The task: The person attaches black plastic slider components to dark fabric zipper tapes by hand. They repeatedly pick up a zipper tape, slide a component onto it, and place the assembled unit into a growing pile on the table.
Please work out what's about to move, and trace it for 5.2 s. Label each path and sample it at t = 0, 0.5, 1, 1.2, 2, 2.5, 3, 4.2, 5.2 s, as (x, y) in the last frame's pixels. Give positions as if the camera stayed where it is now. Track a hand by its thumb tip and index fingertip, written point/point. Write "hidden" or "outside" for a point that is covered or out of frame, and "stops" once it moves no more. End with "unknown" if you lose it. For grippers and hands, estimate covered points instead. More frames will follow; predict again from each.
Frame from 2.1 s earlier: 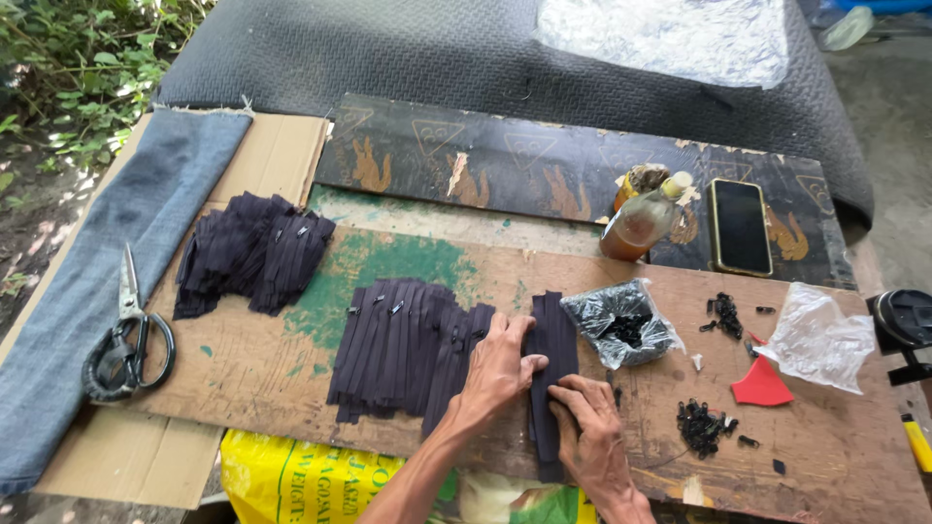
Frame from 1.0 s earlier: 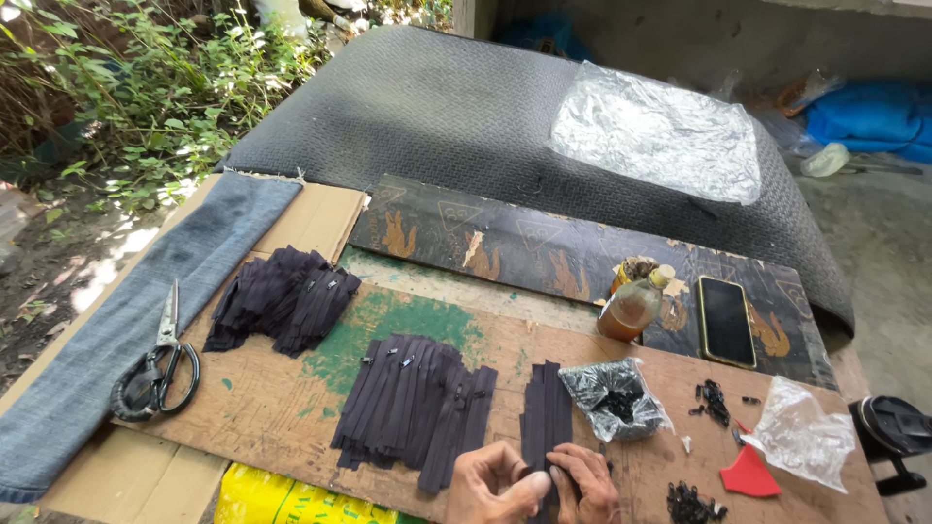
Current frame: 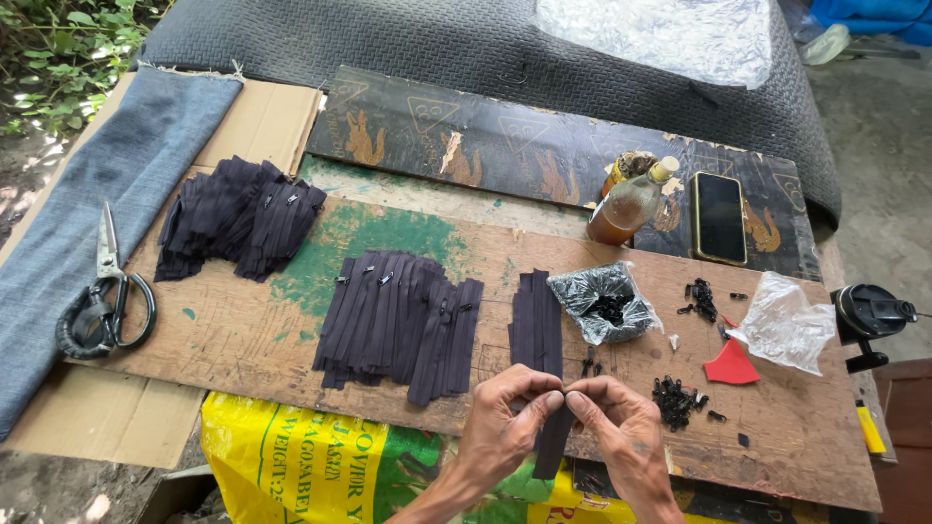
dark zipper tape: (555, 431) (550, 426) (509, 426) (522, 423) (523, 439) (542, 447) (540, 451) (531, 446) (507, 430)
black zipper slider: (597, 368) (597, 368) (597, 368) (597, 368) (597, 384) (570, 402) (567, 403) (556, 389) (687, 393)
left hand: (558, 396)/(561, 388) (555, 390)/(554, 383) (528, 396)/(528, 395) (540, 399)/(538, 397) (540, 400)/(540, 404) (554, 401)/(560, 407) (555, 406)/(560, 415) (545, 393)/(549, 403) (532, 381)/(531, 385)
right hand: (573, 400)/(567, 392) (583, 383)/(577, 381) (654, 391)/(652, 382) (626, 369)/(623, 359) (607, 392)/(605, 380) (589, 399)/(580, 386) (582, 404)/(574, 393) (594, 386)/(581, 369) (681, 398)/(689, 383)

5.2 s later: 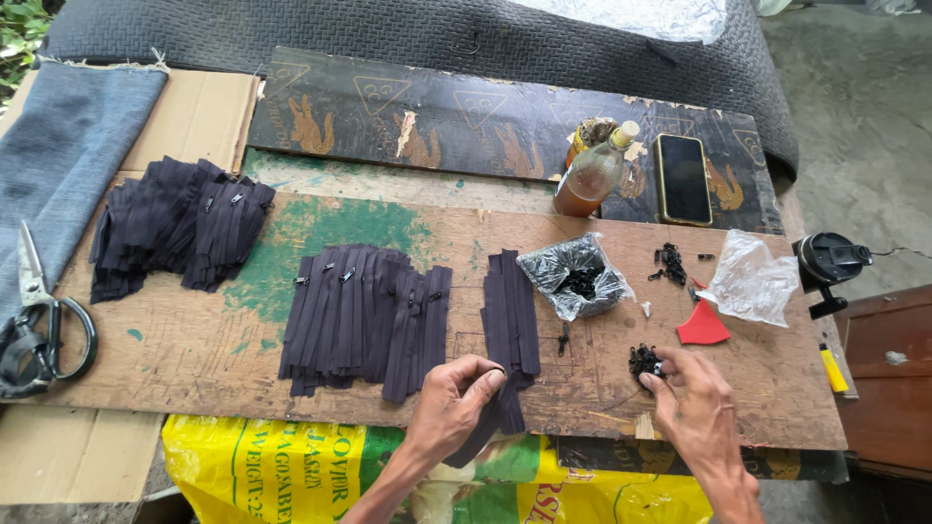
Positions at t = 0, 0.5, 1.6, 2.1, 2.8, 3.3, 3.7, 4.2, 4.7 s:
dark zipper tape: (481, 428) (482, 420) (473, 423) (478, 426) (478, 428) (491, 428) (500, 428) (512, 436) (507, 444)
handful of black zipper sliders: hidden (575, 276) (568, 358) stops
black zipper slider: hidden hidden hidden (598, 358) (584, 364) (554, 382) (571, 367) (530, 391) (526, 397)
left hand: (501, 375)/(502, 379) (497, 374)/(500, 379) (482, 380)/(485, 387) (490, 384)/(494, 389) (495, 384)/(497, 389) (503, 389)/(505, 394) (511, 392)/(514, 397) (519, 397)/(527, 401) (520, 402)/(524, 409)
right hand: (648, 375)/(654, 360) (578, 287)/(568, 273) (616, 352)/(608, 338) (612, 362)/(600, 348) (594, 373)/(588, 361) (564, 388)/(555, 379) (585, 370)/(573, 361) (544, 390)/(537, 380) (535, 398)/(531, 391)

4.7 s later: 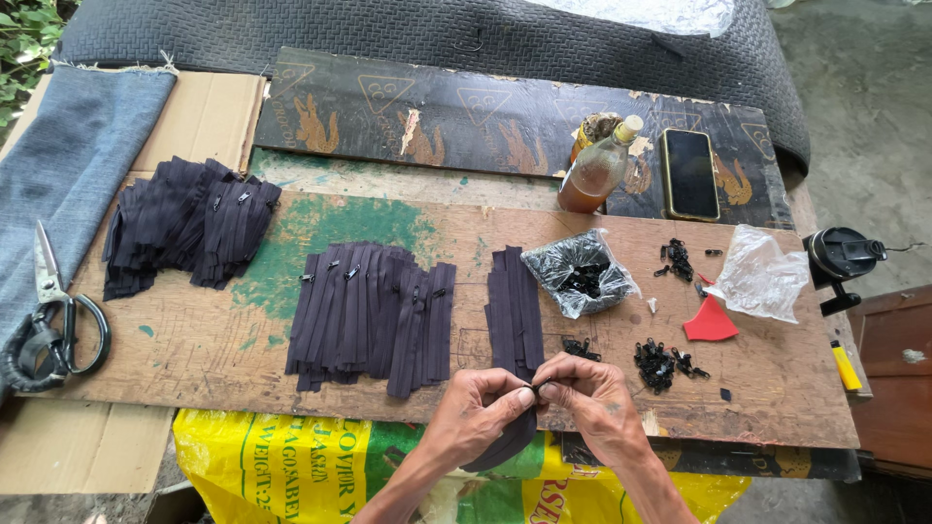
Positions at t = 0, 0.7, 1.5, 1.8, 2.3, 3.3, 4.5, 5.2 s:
dark zipper tape: (515, 437) (515, 411) (527, 417) (529, 421) (526, 422) (529, 425) (522, 421) (524, 412)
black zipper slider: (534, 390) (525, 371) (534, 408) (533, 416) (533, 413) hidden hidden hidden
left hand: (528, 396)/(532, 402) (518, 373)/(522, 380) (523, 401)/(524, 408) (523, 401)/(524, 406) (527, 393)/(533, 395) (530, 393)/(534, 394) (528, 378)/(529, 386) (531, 370)/(531, 376)
right hand: (543, 391)/(540, 384) (534, 381)/(531, 354) (544, 411)/(537, 367) (543, 415)/(533, 398) (547, 401)/(544, 381) (551, 399)/(544, 382) (540, 394)/(542, 392) (546, 386)/(555, 366)

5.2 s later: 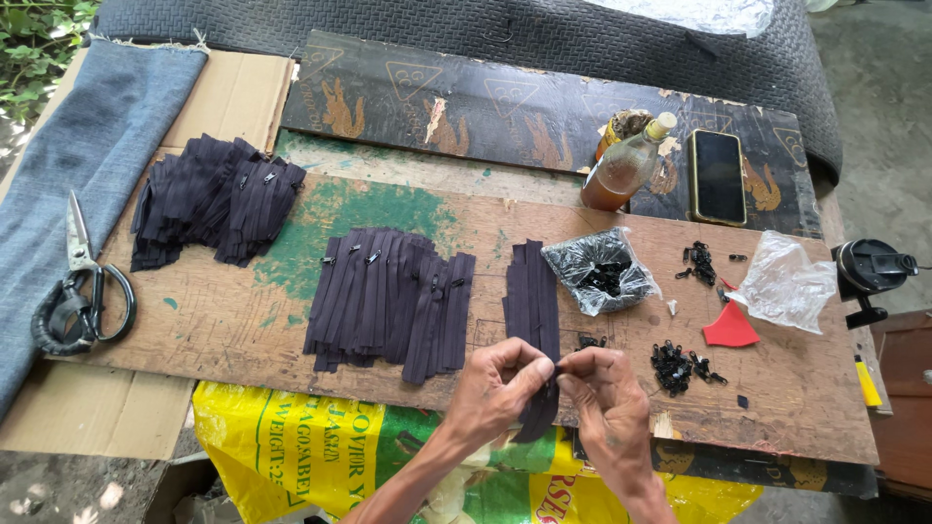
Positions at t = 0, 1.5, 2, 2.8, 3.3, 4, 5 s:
dark zipper tape: (540, 408) (455, 357) (421, 347) stops
dark zipper tape: hidden (526, 364) (526, 373) (583, 412) (547, 430) (550, 414) (519, 425)
left hand: (548, 366)/(547, 372) (457, 301)/(456, 311) (506, 373)/(513, 360) (501, 384)/(507, 377) (564, 406)/(562, 409) (553, 379)/(549, 381) (534, 392)/(533, 393)
right hand: (562, 383)/(573, 363) (566, 364)/(559, 359) (527, 391)/(525, 366) (600, 403)/(595, 404) (570, 388)/(562, 379) (568, 377)/(561, 374) (624, 370)/(619, 359)

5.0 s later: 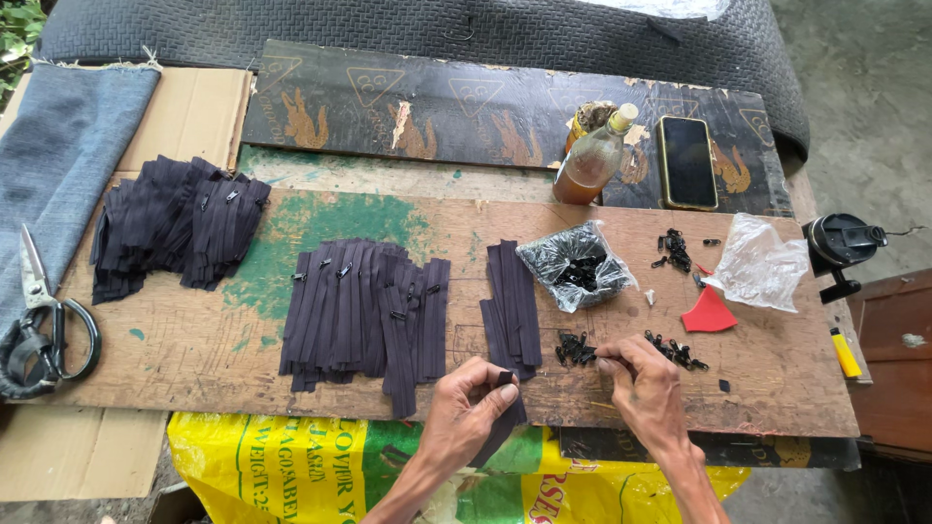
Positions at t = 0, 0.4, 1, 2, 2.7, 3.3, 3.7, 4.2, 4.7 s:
dark zipper tape: (502, 425) (501, 425) (500, 425) (503, 430) (522, 415) (516, 409) (527, 411) (520, 431) (512, 427)
black zipper slider: hidden (586, 350) (597, 329) (601, 346) (556, 382) (555, 367) (549, 385) (547, 386) (597, 366)
left hand: (515, 391)/(514, 393) (514, 390)/(513, 392) (512, 392)/(513, 392) (517, 400)/(516, 398) (538, 417)/(540, 411) (533, 403)/(533, 401) (543, 408)/(544, 403) (537, 405)/(541, 404) (533, 391)/(530, 394)
right hand: (604, 363)/(598, 352) (602, 360)/(590, 350) (615, 353)/(608, 345) (606, 348)/(604, 345) (562, 377)/(556, 372) (562, 377)/(556, 364) (556, 385)/(550, 377) (552, 392)/(551, 378) (617, 354)/(614, 349)

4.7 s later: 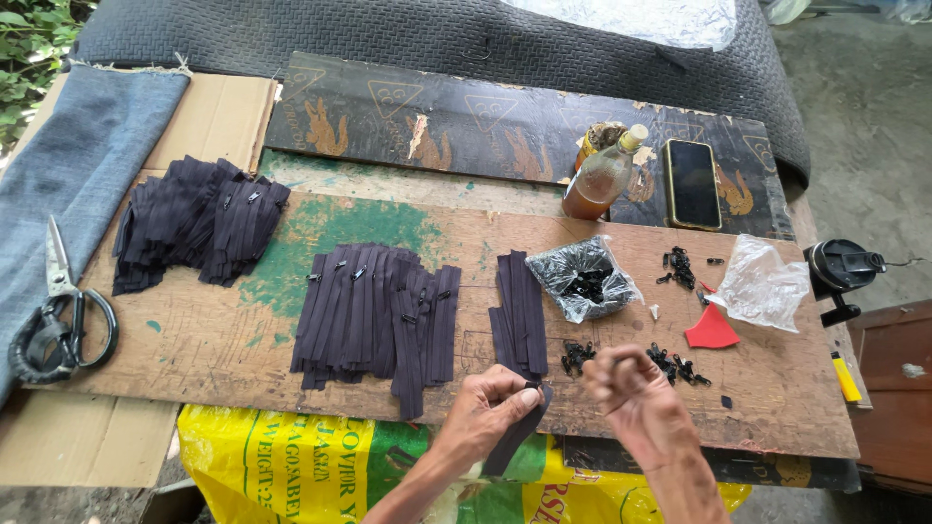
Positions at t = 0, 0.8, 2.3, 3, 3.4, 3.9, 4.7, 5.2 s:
dark zipper tape: (517, 431) (531, 435) (524, 443) (525, 423) (521, 412) (522, 412) (527, 418) (525, 422)
black zipper slider: (603, 371) (551, 395) (544, 402) (539, 384) (531, 366) (537, 402) (538, 408) (536, 410)
left hand: (538, 396)/(536, 399) (541, 402)/(546, 406) (538, 404)/(539, 412) (532, 390)/(535, 395) (527, 374)/(532, 380) (528, 396)/(530, 397) stops
right hand: (623, 360)/(619, 355) (565, 394)/(560, 384) (551, 403)/(548, 399) (549, 390)/(546, 369) (543, 380)/(541, 351) (550, 408)/(548, 361) (551, 404)/(550, 374) (550, 403)/(545, 380)

